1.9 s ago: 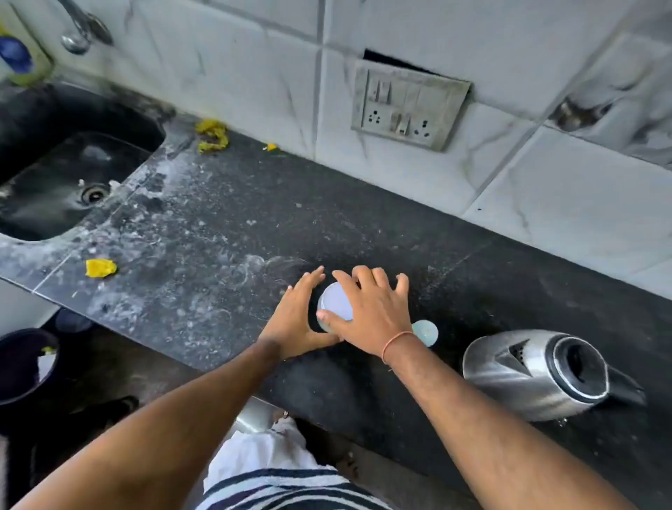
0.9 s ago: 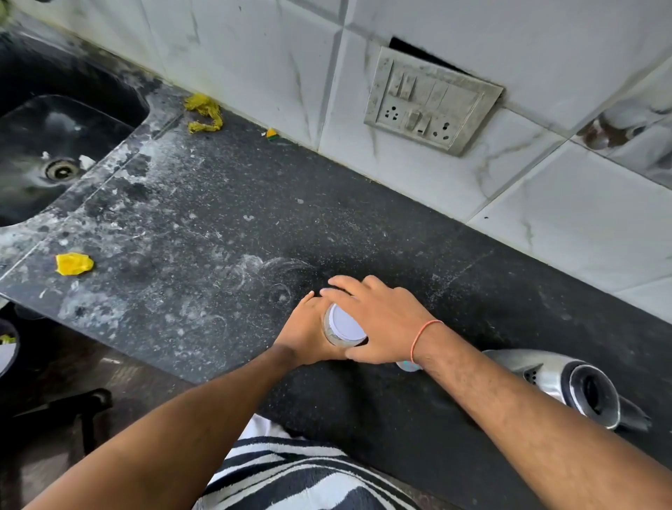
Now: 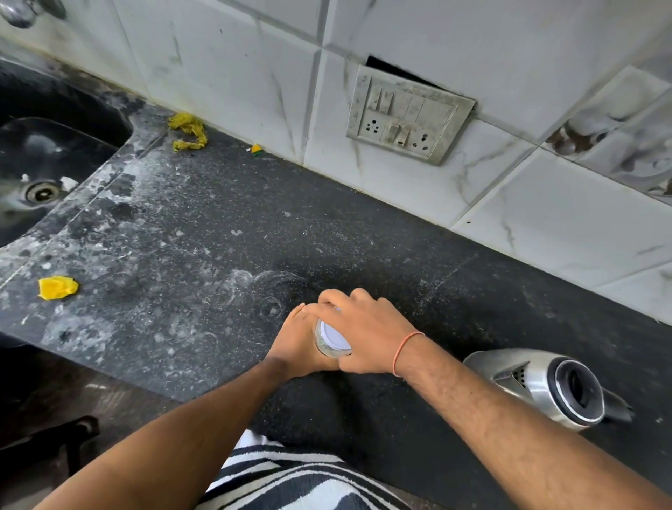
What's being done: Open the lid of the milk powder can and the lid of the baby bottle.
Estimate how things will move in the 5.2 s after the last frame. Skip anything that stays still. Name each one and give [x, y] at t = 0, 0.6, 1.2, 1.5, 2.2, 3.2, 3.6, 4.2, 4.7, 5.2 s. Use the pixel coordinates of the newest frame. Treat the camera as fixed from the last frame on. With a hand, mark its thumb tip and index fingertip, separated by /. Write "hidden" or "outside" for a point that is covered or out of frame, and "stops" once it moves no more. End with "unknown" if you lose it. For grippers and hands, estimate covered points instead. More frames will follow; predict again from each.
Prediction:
lavender round jar lid: [338, 332] [359, 277] stops
clear baby bottle cap: [428, 355] [428, 355] [428, 355] [428, 355] [428, 355] [421, 361] [435, 349] [427, 284] [422, 287] [428, 288]
teal bottle ring with nipple: hidden [416, 360] [416, 360] [416, 360] [416, 360] [416, 360] [416, 360] [417, 363] [417, 364] [430, 370]
left hand: [350, 360]/[347, 320] [348, 363]/[343, 313] [347, 363]/[342, 313] [347, 363]/[343, 314] [349, 348]/[330, 276] [422, 382]/[414, 352] [422, 380]/[412, 351] [420, 382]/[411, 343] [422, 382]/[415, 348] [418, 380]/[407, 345]
right hand: [338, 354]/[313, 307] [357, 293]/[349, 265] [362, 256]/[364, 267] [370, 258]/[369, 266] [413, 294]/[411, 289] [407, 362]/[429, 350] [425, 349]/[437, 334] [415, 293]/[426, 275] [409, 297]/[427, 275] [402, 333]/[426, 335]

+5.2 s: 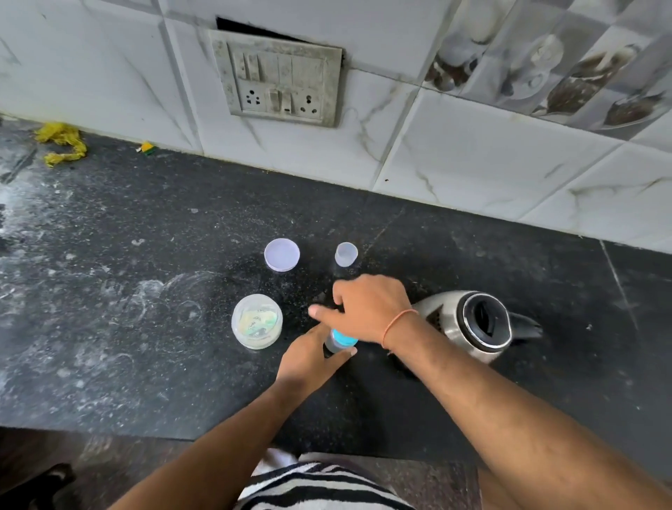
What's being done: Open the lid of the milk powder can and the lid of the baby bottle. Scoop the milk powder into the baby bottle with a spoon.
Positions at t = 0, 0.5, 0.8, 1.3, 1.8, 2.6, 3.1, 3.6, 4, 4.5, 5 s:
small baby bottle: [335, 343] [333, 341] [335, 340] [334, 340] [335, 339] [338, 338] [342, 335] [336, 330] [333, 328] [339, 347] [339, 347]
teal bottle ring with nipple: [344, 336] [343, 333] [344, 332] [345, 329] [344, 331] [347, 329] [353, 270] [353, 243] [344, 250] stops
left hand: [351, 348]/[338, 316] [348, 349]/[342, 326] [350, 348]/[345, 316] [351, 348]/[342, 311] [349, 349]/[343, 319] [353, 349]/[343, 312] [353, 347]/[338, 308] [353, 349]/[339, 309] [352, 348]/[338, 309] [347, 357]/[329, 312] [271, 367]/[242, 359]
right hand: [311, 307]/[343, 302] [339, 342]/[340, 318] [340, 348]/[345, 309] [341, 337]/[349, 308] [348, 347]/[336, 315] [349, 346]/[347, 317] [347, 285]/[353, 257] [346, 253]/[355, 236] [334, 260]/[346, 240] [332, 264]/[336, 237] [270, 310]/[264, 294]

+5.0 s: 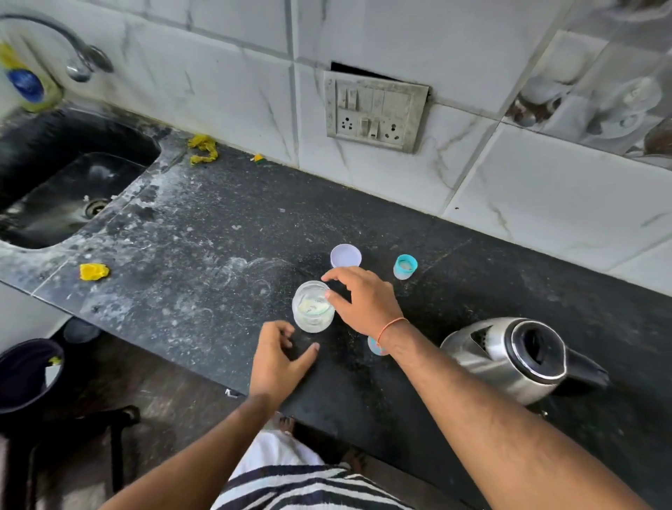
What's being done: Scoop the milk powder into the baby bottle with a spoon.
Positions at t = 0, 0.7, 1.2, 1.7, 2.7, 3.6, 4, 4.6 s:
clear milk powder jar: [313, 306] [309, 269] [319, 276] [318, 276] [317, 277] [327, 277] [321, 273] [314, 295]
small mint green scoop: hidden hidden hidden hidden hidden hidden [329, 267] [381, 288]
left hand: [317, 348]/[295, 333] [321, 289]/[303, 241] [328, 290]/[316, 249] [328, 296]/[315, 252] [326, 300]/[317, 252] [333, 300]/[326, 251] [326, 298]/[314, 250] [324, 319]/[311, 277]
right hand: [327, 293]/[324, 280] [323, 281]/[320, 266] [324, 276]/[334, 281] [326, 278]/[334, 278] [329, 280]/[329, 281] [328, 284]/[326, 281] [335, 263]/[334, 263] [398, 291]/[387, 292]

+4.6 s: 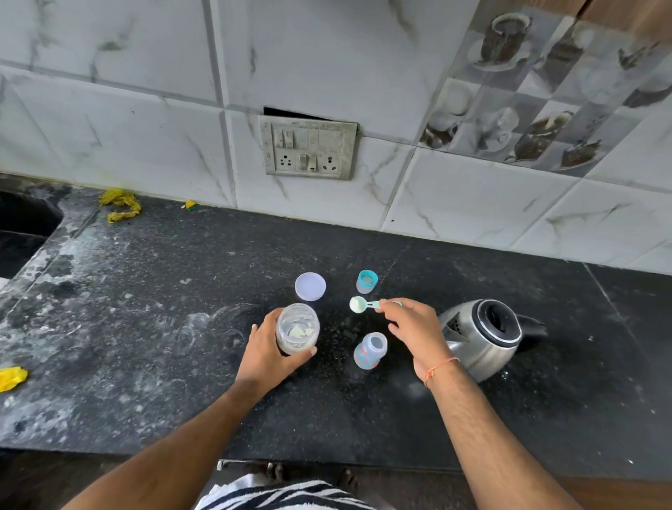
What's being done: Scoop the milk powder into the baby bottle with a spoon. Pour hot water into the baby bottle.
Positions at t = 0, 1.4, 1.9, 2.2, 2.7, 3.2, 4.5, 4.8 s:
small baby bottle: [371, 350] [371, 350] [377, 346] [376, 346] [376, 345] [376, 345] [409, 343] [413, 348]
small mint green scoop: [363, 305] [378, 345] [380, 347] [381, 344] [372, 321] [297, 334] stops
steel electric kettle: [480, 338] [480, 338] [480, 338] [480, 338] [480, 338] [480, 338] [467, 345] [466, 345]
left hand: [316, 350]/[290, 312] [372, 378]/[358, 321] [379, 363]/[372, 339] [379, 363]/[372, 340] [376, 380]/[358, 337] [350, 391]/[339, 345] [397, 364]/[389, 336] [396, 367]/[392, 338]
right hand: [383, 304]/[375, 307] [391, 352]/[397, 359] [389, 351]/[394, 356] [391, 344]/[392, 343] [393, 321]/[389, 327] [306, 322]/[307, 313] [537, 307]/[525, 323] [540, 302]/[521, 338]

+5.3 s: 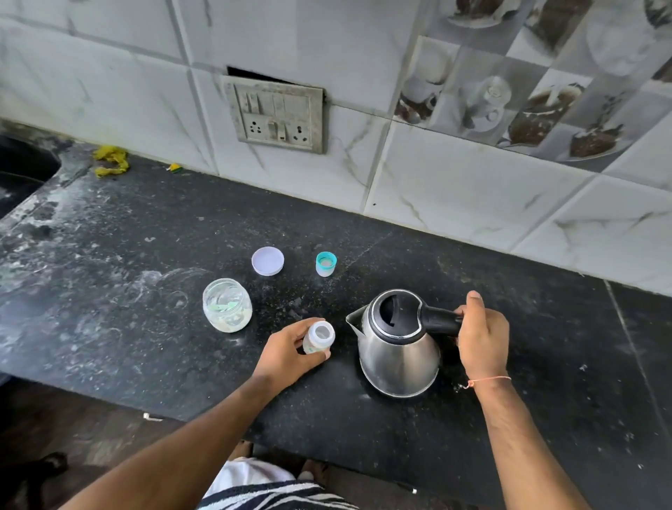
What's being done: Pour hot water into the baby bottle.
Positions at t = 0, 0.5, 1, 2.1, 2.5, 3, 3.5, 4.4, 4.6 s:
small baby bottle: [319, 338] [311, 338] [308, 339] [306, 337] [303, 335] stops
steel electric kettle: [399, 343] [398, 343] [392, 342] [389, 343] [388, 343] [386, 342] [383, 342] stops
right hand: [471, 294]/[451, 325] [457, 283]/[442, 317] [443, 278]/[435, 320] [434, 279]/[430, 323] [431, 278]/[427, 324] [427, 276]/[424, 322] stops

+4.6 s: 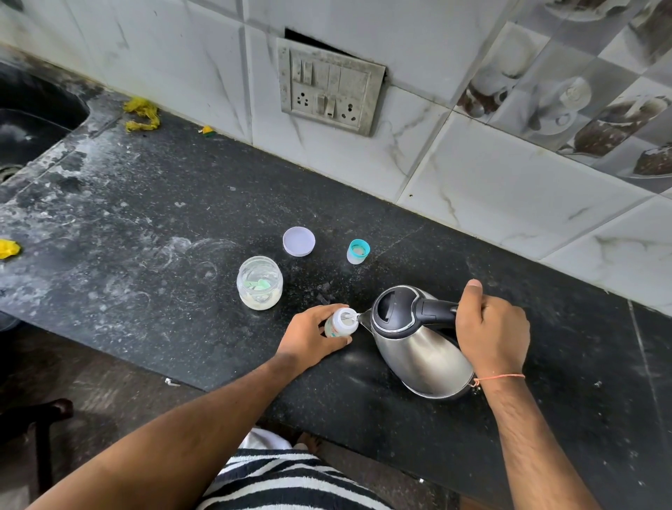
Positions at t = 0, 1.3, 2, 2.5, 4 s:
steel electric kettle: [418, 341] [416, 340] [416, 341] [422, 344] [447, 351]
right hand: [478, 282]/[468, 327] [471, 278]/[465, 327] [471, 279]/[465, 328] [486, 288]/[478, 336] [554, 345]/[513, 344]

